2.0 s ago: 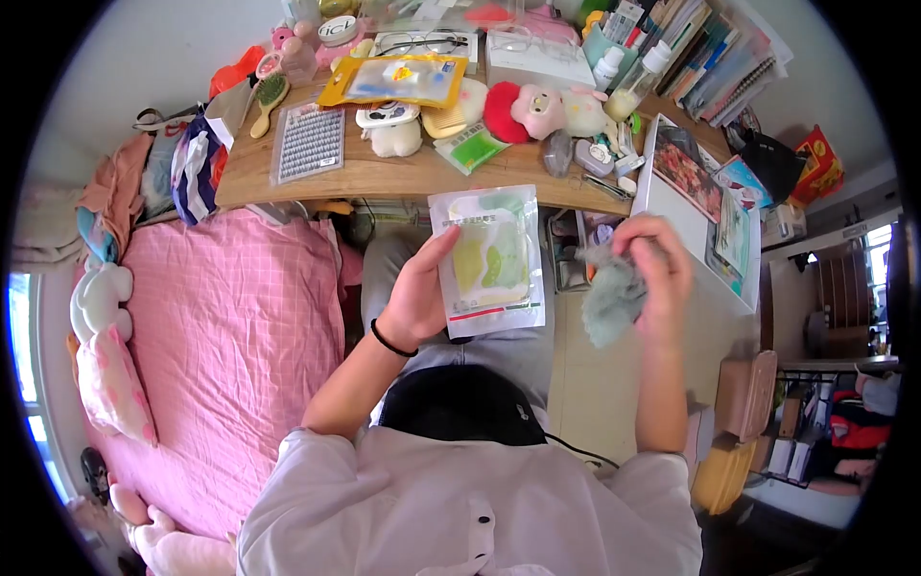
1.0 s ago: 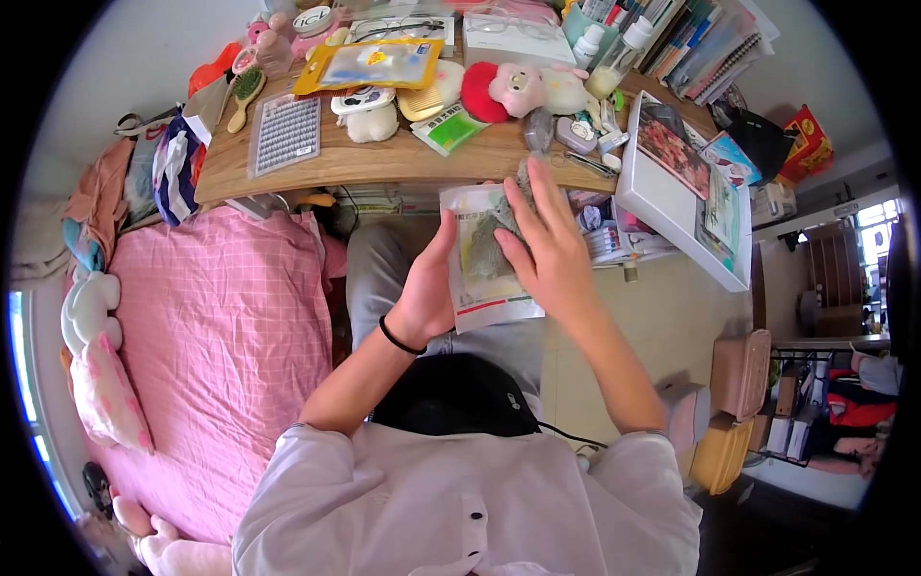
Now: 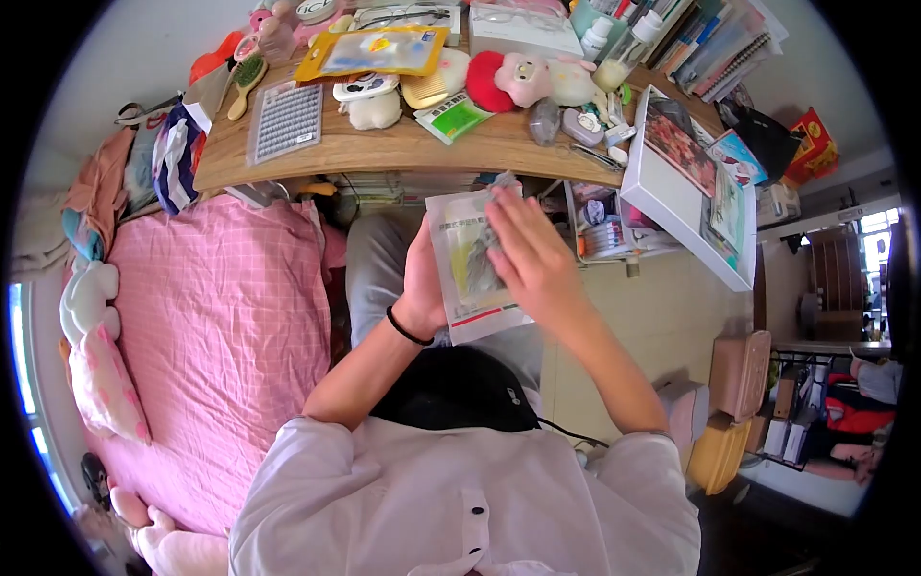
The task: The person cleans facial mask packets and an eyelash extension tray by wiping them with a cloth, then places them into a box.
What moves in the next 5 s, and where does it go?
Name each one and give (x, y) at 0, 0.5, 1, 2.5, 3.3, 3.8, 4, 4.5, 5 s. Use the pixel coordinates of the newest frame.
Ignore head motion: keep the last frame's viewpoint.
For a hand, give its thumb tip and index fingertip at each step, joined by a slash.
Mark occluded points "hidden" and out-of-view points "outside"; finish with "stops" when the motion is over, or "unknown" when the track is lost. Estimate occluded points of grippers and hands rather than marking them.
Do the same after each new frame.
white and green facial mask packet: (475, 264) (485, 247) (483, 247) (448, 206) (466, 221) (485, 247) (510, 223) (476, 242) (461, 238)
gray-green cleaning cloth: (484, 256) (458, 278) (442, 290) (481, 251) (495, 235) (498, 232) (459, 280) (483, 246) (492, 241)
left hand: (430, 205)/(493, 192) (424, 207)/(484, 199) (429, 189)/(485, 163) (376, 189)/(449, 149) (411, 188)/(484, 168) (415, 194)/(504, 177) (444, 195)/(512, 171) (441, 199)/(487, 162) (416, 186)/(475, 160)
right hand: (492, 251)/(493, 204) (466, 281)/(453, 237) (451, 289)/(432, 241) (488, 257)/(488, 208) (501, 245)/(503, 196) (501, 227)/(506, 175) (467, 270)/(450, 221) (490, 254)/(492, 207) (501, 248)/(497, 209)

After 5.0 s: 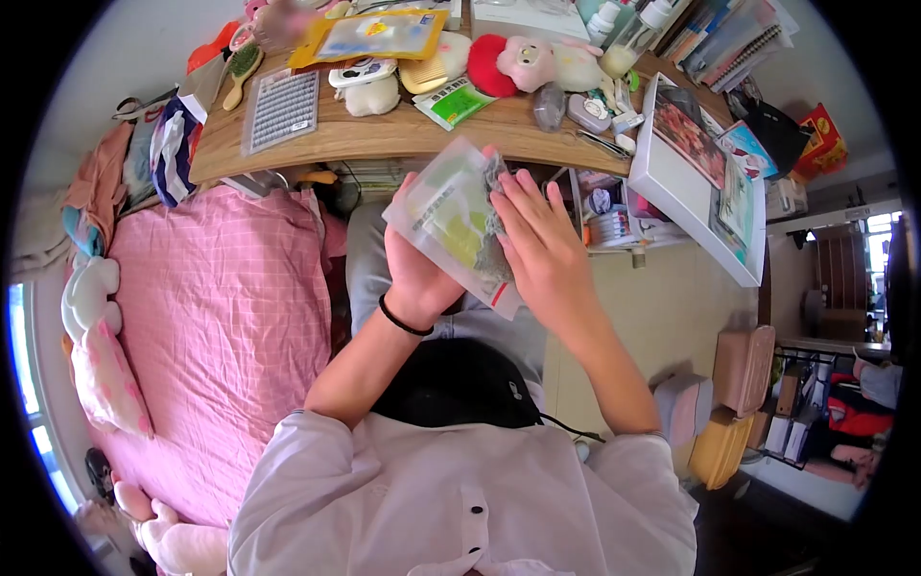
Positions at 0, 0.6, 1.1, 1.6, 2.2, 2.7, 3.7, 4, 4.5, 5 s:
white and green facial mask packet: (460, 228) (480, 228) (492, 251) (497, 238) (491, 225) (492, 209) (474, 217) (470, 198) (465, 193) (454, 188)
gray-green cleaning cloth: (494, 230) (562, 243) (513, 184) (505, 169) (511, 165) (517, 161) (492, 178) (471, 192) (468, 193) (482, 201)
left hand: (413, 173)/(475, 146) (414, 185)/(450, 178) (415, 194)/(497, 171) (450, 197)/(494, 160) (443, 205)/(504, 183) (432, 193)/(498, 166) (423, 193)/(488, 167) (411, 187)/(482, 161) (421, 187)/(482, 162) (423, 178)/(487, 157)
right hand: (503, 238)/(499, 197) (582, 221)/(567, 190) (518, 207)/(518, 165) (520, 196)/(517, 156) (514, 192)/(517, 157) (525, 188)/(523, 153) (500, 208)/(498, 174) (485, 232)/(473, 200) (485, 234)/(466, 202) (495, 240)/(473, 214)

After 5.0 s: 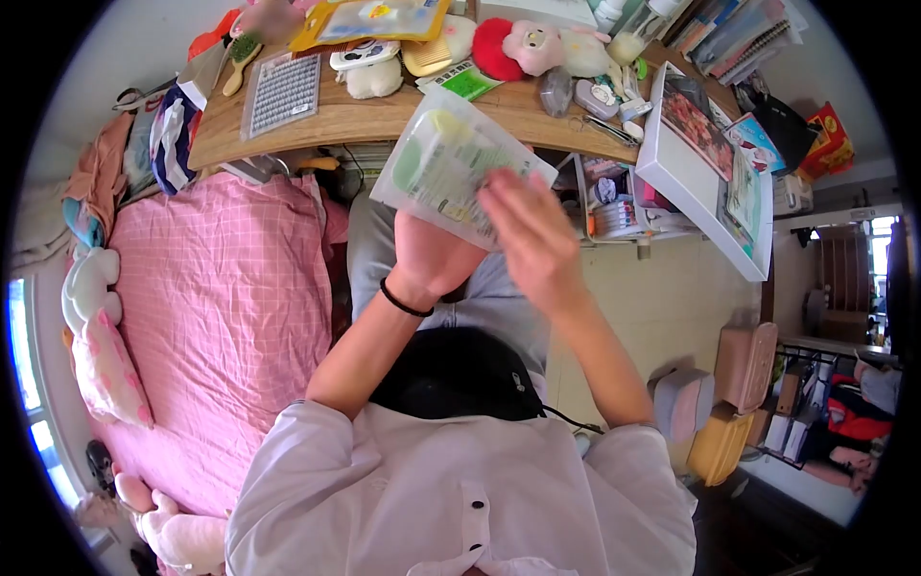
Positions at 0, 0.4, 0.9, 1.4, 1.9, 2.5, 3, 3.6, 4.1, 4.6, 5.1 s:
white and green facial mask packet: (458, 170) (460, 173) (457, 167) (506, 162) (707, 171) (760, 191) (761, 199) (746, 188) (763, 168) (753, 183) (753, 183)
gray-green cleaning cloth: (486, 184) (495, 190) (470, 237) (593, 246) (736, 250) (790, 253) (796, 255) (747, 246) (737, 208) (653, 154) (577, 176)
clear eyelash extension tray: (281, 94) (281, 94) (281, 94) (281, 94) (281, 94) (281, 94) (281, 94) (281, 94) (281, 94) (278, 83) (243, 116)
left hand: (425, 159)/(492, 139) (416, 174)/(477, 150) (415, 168)/(474, 143) (464, 150)/(532, 132) (673, 162)/(658, 111) (750, 183)/(747, 173) (733, 201)/(735, 181) (703, 163)/(716, 148) (340, 140)/(335, 107) (317, 115)/(262, 78) (262, 154)/(225, 120)
right hand: (499, 224)/(477, 197) (508, 223)/(498, 194) (488, 251)/(473, 222) (566, 229)/(567, 187) (722, 223)/(732, 218) (803, 235)/(793, 233) (793, 233)/(786, 229) (738, 199)/(745, 179) (751, 171)/(759, 157) (666, 114)/(671, 96) (584, 143)/(586, 125)

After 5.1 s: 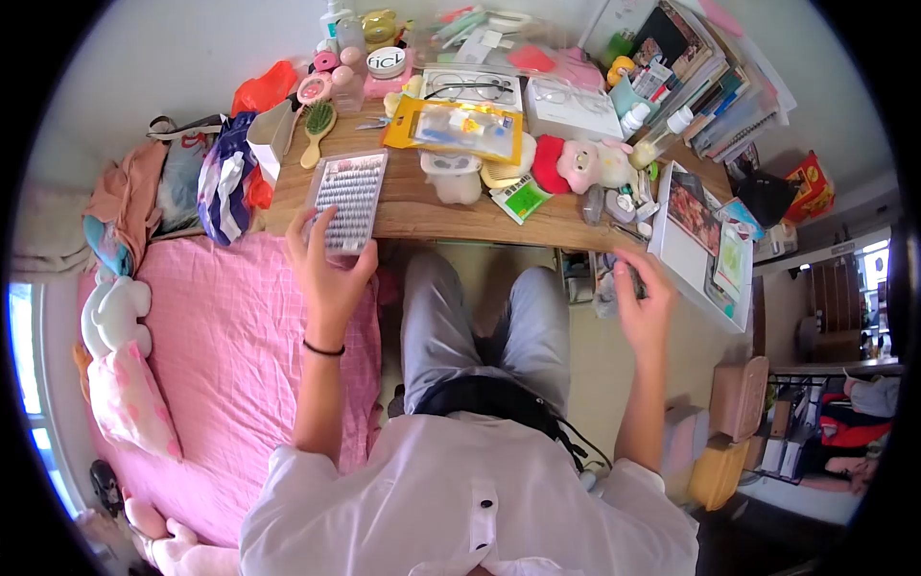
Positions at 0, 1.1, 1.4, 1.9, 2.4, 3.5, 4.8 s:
gray-green cleaning cloth: (613, 288) (640, 278) (615, 241) (630, 254) (558, 317) (595, 238) (580, 236)
clear eyelash extension tray: (345, 204) (556, 279) (554, 271) (551, 281) (537, 269) (544, 285) (550, 291)
left hand: (371, 246)/(333, 208) (523, 253)/(571, 244) (506, 251)/(564, 244) (505, 256)/(565, 249) (486, 246)/(545, 236) (496, 253)/(556, 247) (509, 258)/(566, 254)
right hand: (620, 266)/(621, 252) (651, 260)/(656, 249) (609, 264)/(620, 235) (609, 277)/(616, 250) (573, 354)/(561, 337) (589, 273)/(590, 248) (577, 268)/(578, 246)

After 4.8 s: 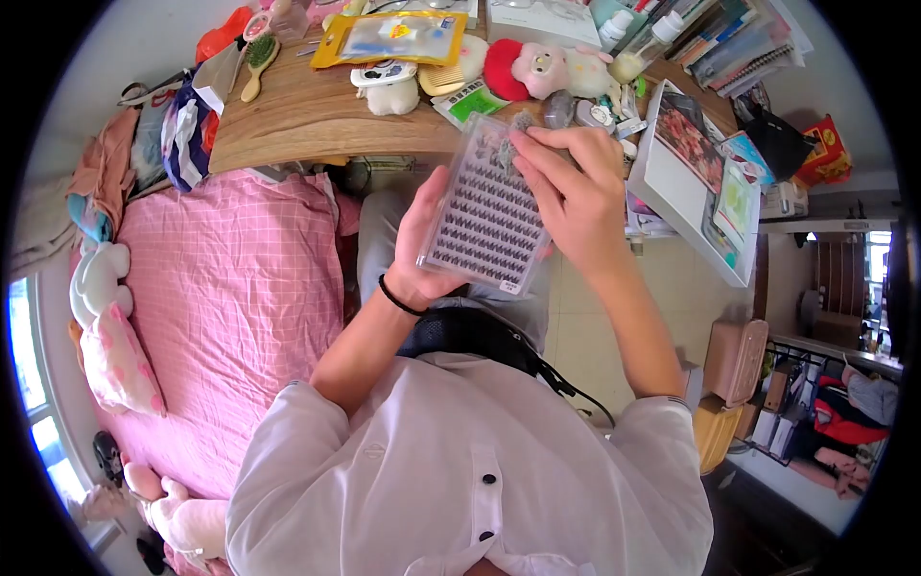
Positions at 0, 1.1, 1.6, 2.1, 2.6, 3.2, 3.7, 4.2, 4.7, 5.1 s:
gray-green cleaning cloth: (518, 134) (546, 180) (529, 243) (485, 289) (522, 195) (522, 144) (519, 136) (492, 211) (466, 236) (471, 248)
clear eyelash extension tray: (489, 206) (482, 216) (490, 222) (500, 212) (498, 215) (504, 224) (507, 234) (512, 207) (488, 196) (499, 208)
left hand: (433, 166)/(506, 159) (408, 178)/(494, 171) (413, 185)/(489, 176) (436, 177)/(509, 165) (444, 185)/(511, 190) (455, 180)/(524, 183) (463, 177)/(531, 192) (448, 173)/(516, 177) (433, 161)/(516, 150) (432, 169)/(524, 168)
right hand: (518, 176)/(512, 144) (546, 209)/(540, 180) (527, 276)/(520, 260) (495, 323)/(484, 311) (521, 206)/(516, 186) (525, 178)/(525, 147) (512, 185)/(504, 151) (500, 236)/(492, 211) (473, 281)/(457, 256) (481, 294)/(461, 269)

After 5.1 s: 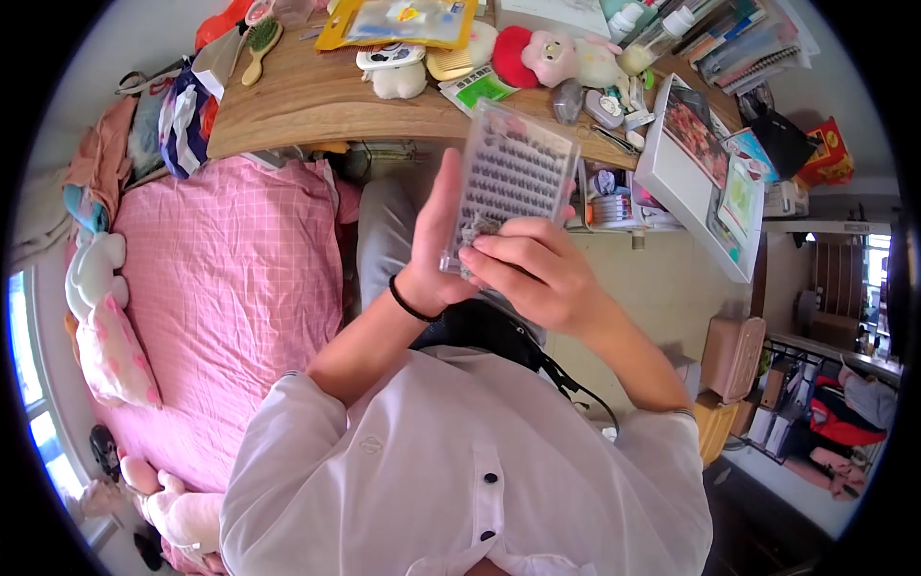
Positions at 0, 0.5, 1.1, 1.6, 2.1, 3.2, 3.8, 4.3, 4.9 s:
gray-green cleaning cloth: (482, 233) (548, 158) (553, 164) (504, 255) (522, 208) (519, 249) (516, 297) (503, 346) (545, 268)
clear eyelash extension tray: (511, 193) (498, 215) (506, 244) (493, 223) (498, 237) (496, 296) (491, 303) (487, 284) (498, 293)
left hand: (443, 151)/(536, 154) (454, 173)/(538, 180) (510, 198)/(489, 156) (482, 177)/(476, 149) (491, 183)/(500, 159) (495, 216)/(497, 242) (493, 205)/(507, 250) (478, 193)/(498, 239) (513, 246)/(502, 229)
right hand: (490, 281)/(472, 255) (542, 165)/(551, 139) (542, 202)/(548, 170) (494, 306)/(492, 285) (509, 250)/(513, 224) (519, 271)/(516, 241) (511, 307)/(512, 278) (492, 391)/(488, 388) (508, 271)/(520, 230)

